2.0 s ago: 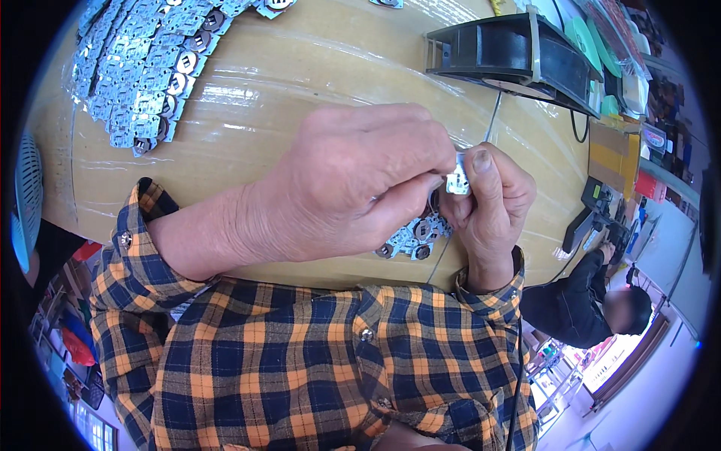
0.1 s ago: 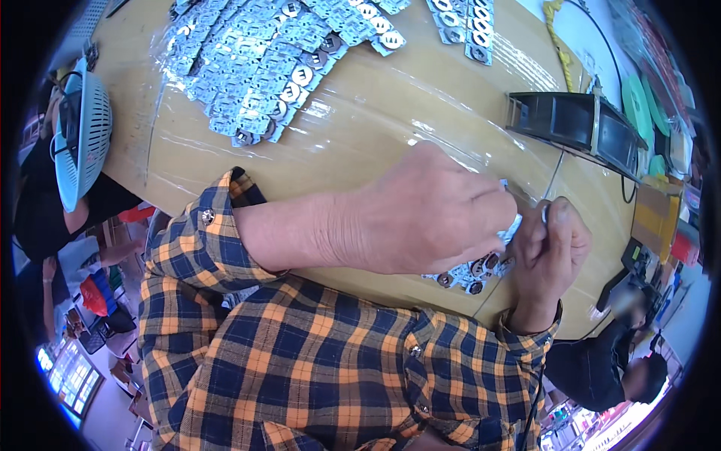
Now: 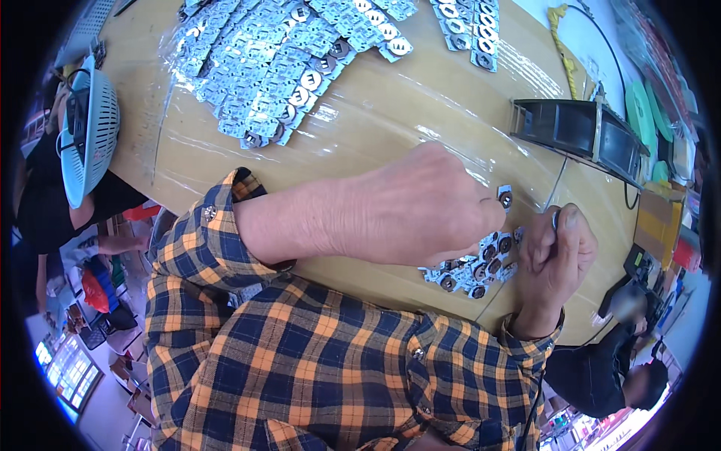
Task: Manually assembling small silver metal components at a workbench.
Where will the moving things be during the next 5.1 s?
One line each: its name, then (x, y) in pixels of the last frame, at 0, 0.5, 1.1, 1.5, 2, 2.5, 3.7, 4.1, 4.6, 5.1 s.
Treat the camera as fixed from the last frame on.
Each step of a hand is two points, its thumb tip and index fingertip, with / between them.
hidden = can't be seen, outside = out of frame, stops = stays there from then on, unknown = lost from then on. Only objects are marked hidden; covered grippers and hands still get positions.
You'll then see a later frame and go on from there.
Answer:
silver coin cell battery: (555, 220) (550, 219) (545, 213) (542, 218) (527, 226) (534, 232) hidden hidden hidden hidden
strip of small circuit boards: hidden hidden hidden (430, 161) (487, 184) (488, 185) (477, 205) (482, 215) (515, 211) (517, 202)
left hand: (472, 238)/(471, 221) (408, 102)/(414, 76) (432, 159)/(446, 149) (406, 142)/(426, 125) (491, 188)/(498, 173) (469, 175)/(474, 140) (471, 184)/(491, 135) (490, 236)/(490, 225) (490, 213)/(519, 197) (483, 199)/(516, 188)
right hand: (573, 208)/(551, 240) (569, 209)/(548, 239) (561, 205)/(539, 230) (558, 207)/(536, 233) (542, 222)/(517, 239) (543, 233)/(517, 246) (533, 236)/(518, 245) (524, 227)/(514, 237) (546, 207)/(526, 232) (541, 209)/(520, 231)

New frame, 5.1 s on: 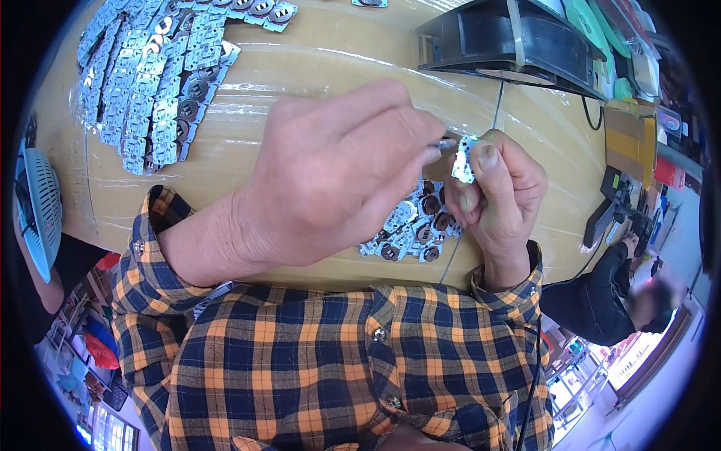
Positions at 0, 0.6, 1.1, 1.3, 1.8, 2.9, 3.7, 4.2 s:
strip of small circuit boards: (443, 144) (436, 158) (405, 165) (422, 174) (426, 150) (415, 155) (413, 164) (403, 168)
small single circuit board: (464, 159) (448, 176) hidden hidden hidden hidden hidden hidden
small single circuit board: hidden hidden hidden hidden (462, 165) (459, 190) hidden hidden
left hand: (401, 150)/(435, 128) (412, 152)/(445, 133) (415, 174)/(435, 153) (448, 181)/(461, 132) (423, 160)/(453, 143) (409, 167)/(431, 157) (429, 179)/(438, 160) (423, 185)/(411, 172)
right hand: (481, 146)/(462, 177) (475, 169)/(457, 180) (465, 178)/(460, 196) (501, 147)/(485, 200) (489, 148)/(469, 184) (482, 164)/(464, 187) (447, 177)/(447, 183) (429, 191)/(434, 188)

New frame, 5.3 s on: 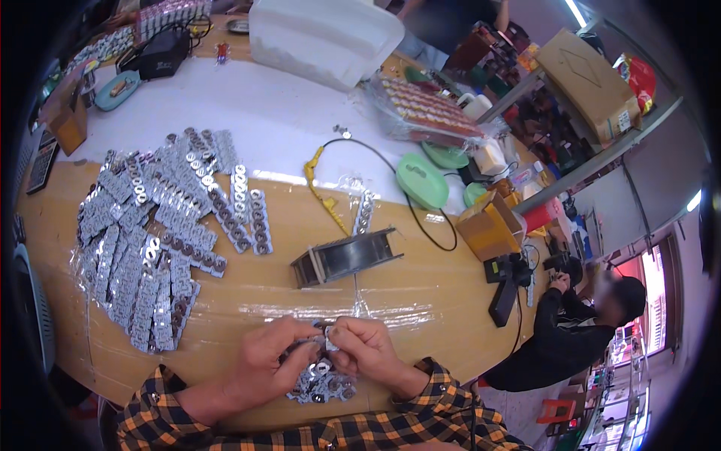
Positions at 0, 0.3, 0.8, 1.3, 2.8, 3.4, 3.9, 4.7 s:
strip of small circuit boards: (310, 337) (305, 309) (312, 326) hidden (322, 338) (313, 324) (328, 329) (310, 310)
small single circuit board: (330, 337) (336, 341) (345, 326) (342, 325) hidden hidden hidden hidden
left hand: (311, 346)/(313, 335) (309, 319)/(311, 306) (306, 331)/(318, 315) (308, 334)/(324, 321) (321, 342)/(326, 335) (316, 329)/(322, 320) (313, 336)/(323, 318) (305, 321)/(313, 306)
right hand: (335, 330)/(338, 350) (338, 327)/(346, 348) (355, 309)/(353, 338) (347, 309)/(352, 336) (331, 342)/(340, 344) (358, 301)/(355, 333) (352, 313)/(354, 340) (349, 318)/(354, 338)

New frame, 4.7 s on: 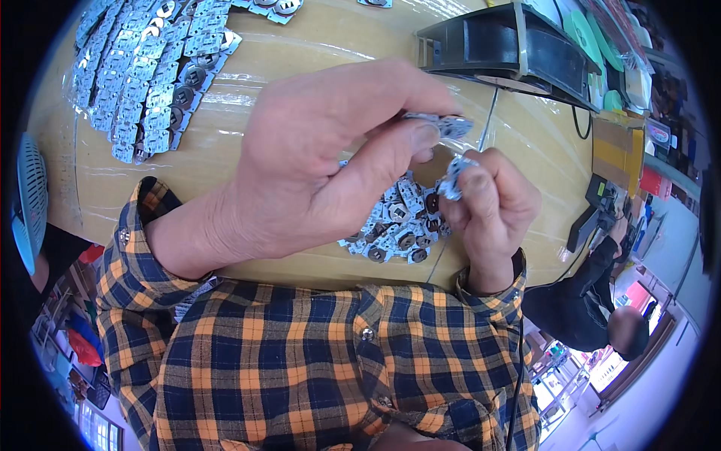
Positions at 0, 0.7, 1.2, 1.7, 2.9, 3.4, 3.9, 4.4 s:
strip of small circuit boards: (439, 124) (443, 156) (439, 178) (446, 185) (443, 169) (438, 153) (434, 142) (400, 150)
small single circuit board: (455, 177) (442, 194) hidden hidden hidden hidden hidden hidden
small single circuit board: hidden hidden hidden hidden (455, 185) (460, 167) (450, 161) hidden
left hand: (423, 142)/(447, 121) (426, 176)/(443, 163) (424, 184)/(441, 175) (431, 185)/(450, 174) (429, 173)/(462, 156) (420, 159)/(453, 135) (418, 147)/(446, 128) (361, 153)/(382, 136)
right hand: (481, 163)/(463, 193) (439, 195)/(448, 201) (442, 189)/(448, 192) (447, 193)/(456, 196) (475, 170)/(458, 199) (481, 152)/(461, 193) (476, 140)/(458, 183) (435, 149)/(430, 183)

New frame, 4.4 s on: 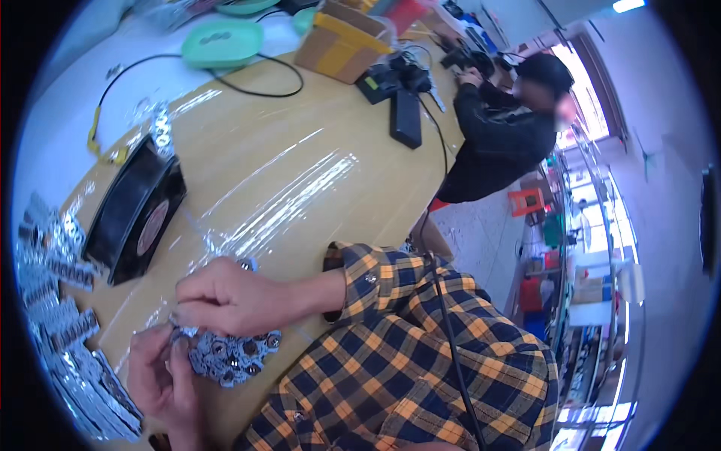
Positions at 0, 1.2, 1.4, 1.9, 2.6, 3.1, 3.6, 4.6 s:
silver coin cell battery: hidden hidden hidden hidden hidden (207, 271) (209, 272) (203, 288)
strip of small circuit boards: (178, 330) (170, 337) (181, 341) (188, 331) (201, 316) hidden hidden hidden
strip of small circuit boards: hidden hidden hidden hidden hidden hidden (59, 259) (177, 346)
left hand: (178, 347)/(168, 334) (162, 341)/(155, 326) (176, 341)/(167, 330) (195, 337)/(189, 318) (207, 339)/(188, 334) (94, 294)/(79, 263) (87, 331)/(76, 297) (162, 336)/(160, 306)
right hand: (179, 315)/(208, 321) (188, 341)/(204, 331) (184, 332)/(205, 323) (203, 319)/(220, 322) (195, 286)/(226, 304) (198, 257)/(225, 277) (196, 259)/(221, 280) (195, 278)/(217, 298)

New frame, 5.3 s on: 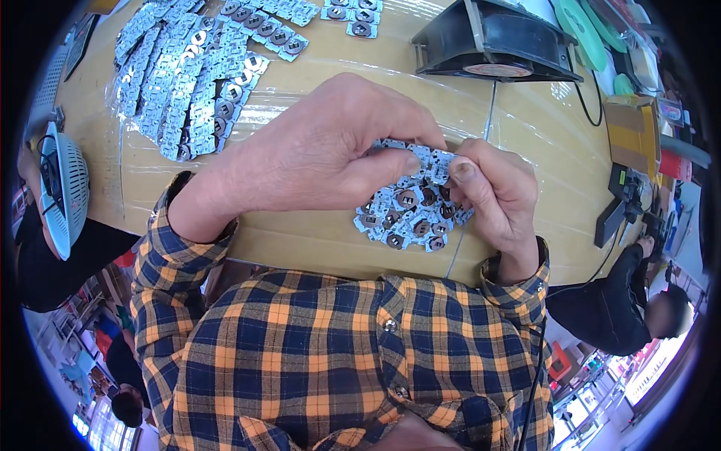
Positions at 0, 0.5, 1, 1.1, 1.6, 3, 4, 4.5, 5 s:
strip of small circuit boards: (408, 156) (415, 164) (442, 147) (439, 143) (435, 137) (399, 147) (401, 149) (406, 137) (411, 127)
small single circuit board: hidden (458, 164) (465, 147) (457, 147) (457, 149) (438, 172) hidden hidden hidden
left hand: (408, 162)/(428, 144) (433, 163)/(436, 161) (418, 145)/(438, 129) (412, 147)/(434, 129) (400, 130)/(428, 114) (402, 148)/(428, 136) (431, 159)/(434, 148) (411, 149)/(435, 135) (402, 133)/(424, 108)
right hand: (453, 164)/(455, 179) (483, 144)/(467, 189) (477, 137)/(469, 169) (472, 138)/(464, 168) (460, 147)/(455, 171) (465, 145)/(456, 173) (483, 140)/(463, 174) (467, 139)/(464, 173) (481, 138)/(466, 170)

